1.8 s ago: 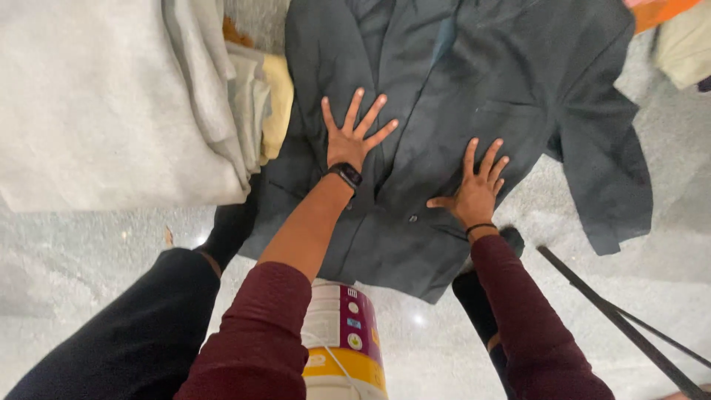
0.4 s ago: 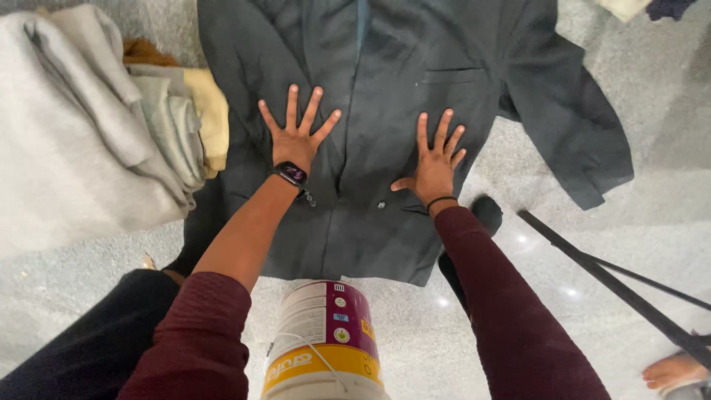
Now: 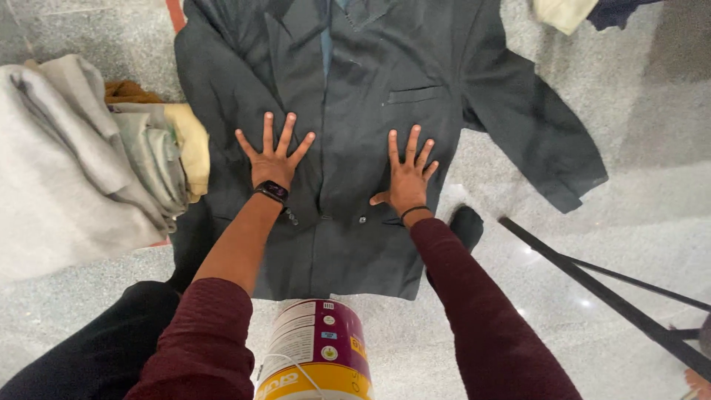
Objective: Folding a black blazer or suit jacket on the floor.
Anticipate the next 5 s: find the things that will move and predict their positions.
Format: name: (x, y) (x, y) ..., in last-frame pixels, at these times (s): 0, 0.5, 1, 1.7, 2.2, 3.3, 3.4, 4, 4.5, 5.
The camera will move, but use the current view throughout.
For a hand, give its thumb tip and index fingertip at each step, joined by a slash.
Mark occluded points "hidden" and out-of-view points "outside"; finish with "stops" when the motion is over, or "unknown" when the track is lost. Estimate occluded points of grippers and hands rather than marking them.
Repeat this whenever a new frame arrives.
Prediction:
black blazer: (331, 122) (331, 122) (331, 122) (331, 122) (322, 115) (275, 100) stops
left hand: (266, 163)/(313, 132) (264, 163)/(312, 132) (262, 165)/(312, 132) (266, 169)/(312, 130) (270, 172)/(310, 130) (271, 172)/(311, 126) (270, 172)/(309, 127) (287, 165)/(315, 126) stops
right hand: (372, 203)/(395, 130) (372, 204)/(395, 129) (364, 129)/(393, 96) (331, 4)/outside outside (273, 28)/outside (262, 18)/outside (202, 11)/outside (193, 57)/(171, 7) (180, 35)/outside

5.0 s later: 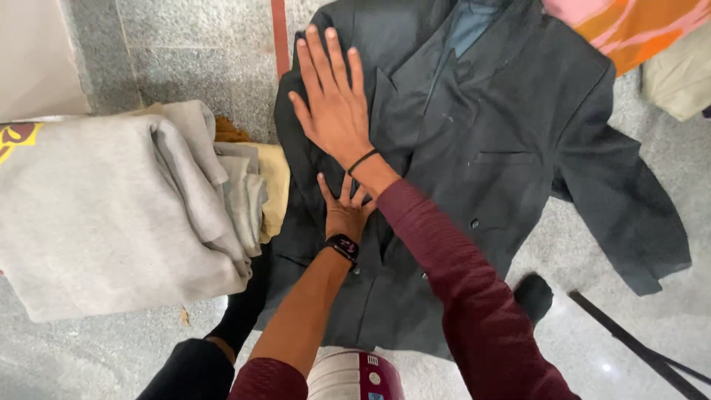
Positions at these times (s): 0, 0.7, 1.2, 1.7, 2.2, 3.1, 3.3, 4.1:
black blazer: (428, 161) (428, 161) (401, 184) (400, 183) (392, 186) (422, 179) stops
left hand: (355, 218)/(382, 189) (339, 206)/(388, 180) (330, 292)/(321, 266) (316, 275)/(295, 263) (367, 315)/(351, 312) (416, 268)/(417, 231) (428, 256)/(405, 184) (425, 253)/(397, 179)
right hand: (288, 92)/(297, 44) (414, 208)/(429, 185) (445, 304)/(471, 296) (443, 313)/(460, 305) (440, 326)/(460, 313) (438, 288)/(473, 268) (442, 252)/(465, 230) (398, 132)/(418, 82)

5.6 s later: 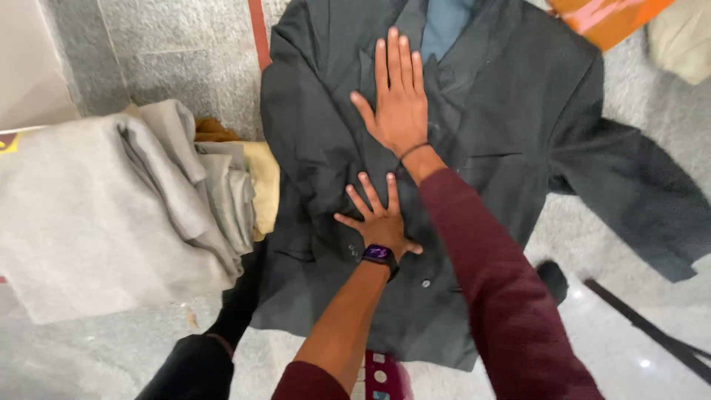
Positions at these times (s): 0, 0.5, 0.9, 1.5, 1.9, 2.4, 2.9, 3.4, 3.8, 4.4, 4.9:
black blazer: (405, 172) (405, 172) (405, 172) (405, 172) (405, 172) (405, 172) (405, 172) (405, 172) (377, 159) (352, 139) (351, 137)
left hand: (418, 256)/(386, 178) (411, 254)/(389, 178) (413, 254)/(389, 173) (413, 255)/(389, 176) (410, 255)/(389, 199) (390, 190)/(355, 176) (412, 212)/(390, 173) (408, 242)/(383, 181) (411, 252)/(378, 170) (403, 246)/(370, 165) (403, 246)/(369, 168)
right hand: (353, 91)/(384, 41) (355, 120)/(377, 71) (351, 55)/(377, 4) (308, 52)/(311, 8) (293, 159)/(282, 116) (258, 146)/(250, 70) (292, 196)/(285, 130) (389, 155)/(407, 125) (633, 216)/(673, 206) (633, 244)/(655, 262) (615, 256)/(643, 263)

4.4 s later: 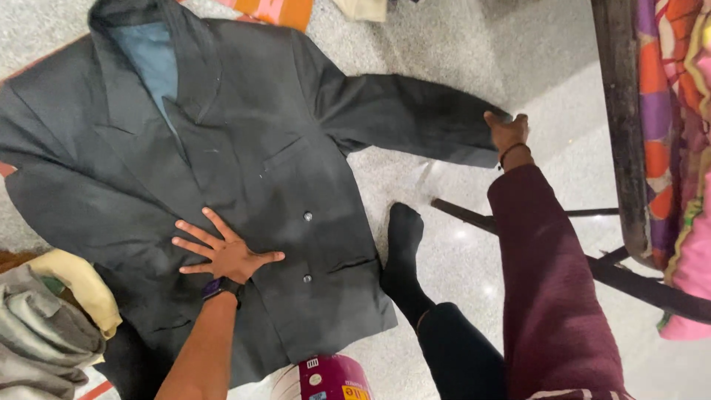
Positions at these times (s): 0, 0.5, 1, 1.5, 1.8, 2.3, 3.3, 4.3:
black blazer: (222, 189) (221, 187) (225, 185) (226, 186) (221, 178) (229, 176) (272, 125) (241, 178)
left hand: (283, 254)/(198, 212) (285, 254)/(200, 214) (289, 251)/(206, 208) (290, 250)/(205, 207) (287, 246)/(204, 204) (282, 243)/(197, 201) (326, 190)/(289, 145) (358, 73)/(360, 30)
right hand: (485, 113)/(518, 114) (485, 132)/(511, 121) (485, 108)/(504, 100) (457, 151)/(458, 159) (518, 164)/(541, 150) (520, 162)/(558, 156) (502, 147)/(532, 141) (405, 165)/(431, 135)

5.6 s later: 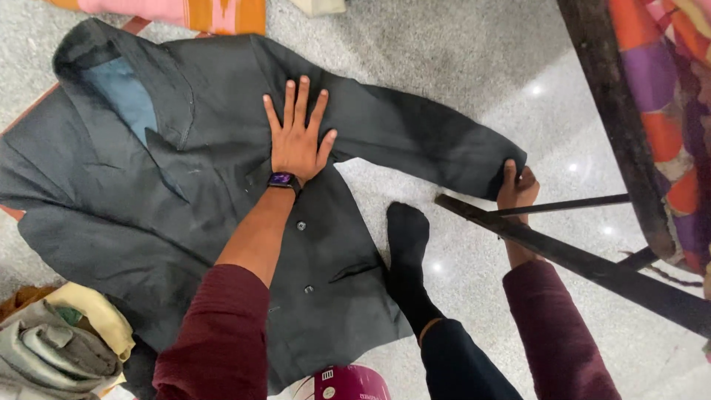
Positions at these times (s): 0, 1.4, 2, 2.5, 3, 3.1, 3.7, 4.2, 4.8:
black blazer: (228, 211) (220, 228) (213, 231) (215, 228) (219, 217) (221, 217) (206, 223) (200, 223) (207, 223)
left hand: (336, 132)/(321, 90) (287, 98)/(278, 60) (303, 193)/(294, 159) (302, 193)/(293, 159) (305, 189)/(296, 154) (305, 189)/(297, 155) (301, 190)/(294, 157) (300, 190)/(293, 158) (279, 126)/(274, 134)
right hand: (509, 159)/(513, 180) (380, 151)/(405, 120) (400, 166)/(392, 136) (444, 160)/(443, 138) (427, 132)/(444, 98) (425, 134)/(446, 102) (399, 202)/(436, 191) (443, 246)/(456, 213) (364, 306)/(314, 258)

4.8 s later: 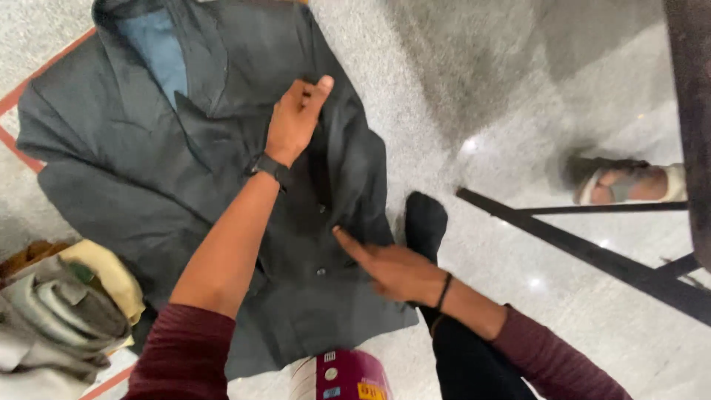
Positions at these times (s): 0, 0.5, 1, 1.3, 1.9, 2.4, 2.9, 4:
left hand: (326, 88)/(317, 96) (310, 48)/(313, 43) (359, 207)/(359, 183) (361, 243)/(352, 215) (365, 246)/(344, 210) (365, 243)/(348, 210) (365, 245)/(348, 211) (362, 247)/(345, 216)
right hand: (384, 284)/(341, 230) (381, 294)/(330, 258) (373, 238)/(377, 232) (355, 200)/(341, 172) (360, 189)/(356, 150) (348, 198)/(333, 161) (340, 211)/(326, 184) (344, 188)/(317, 116)

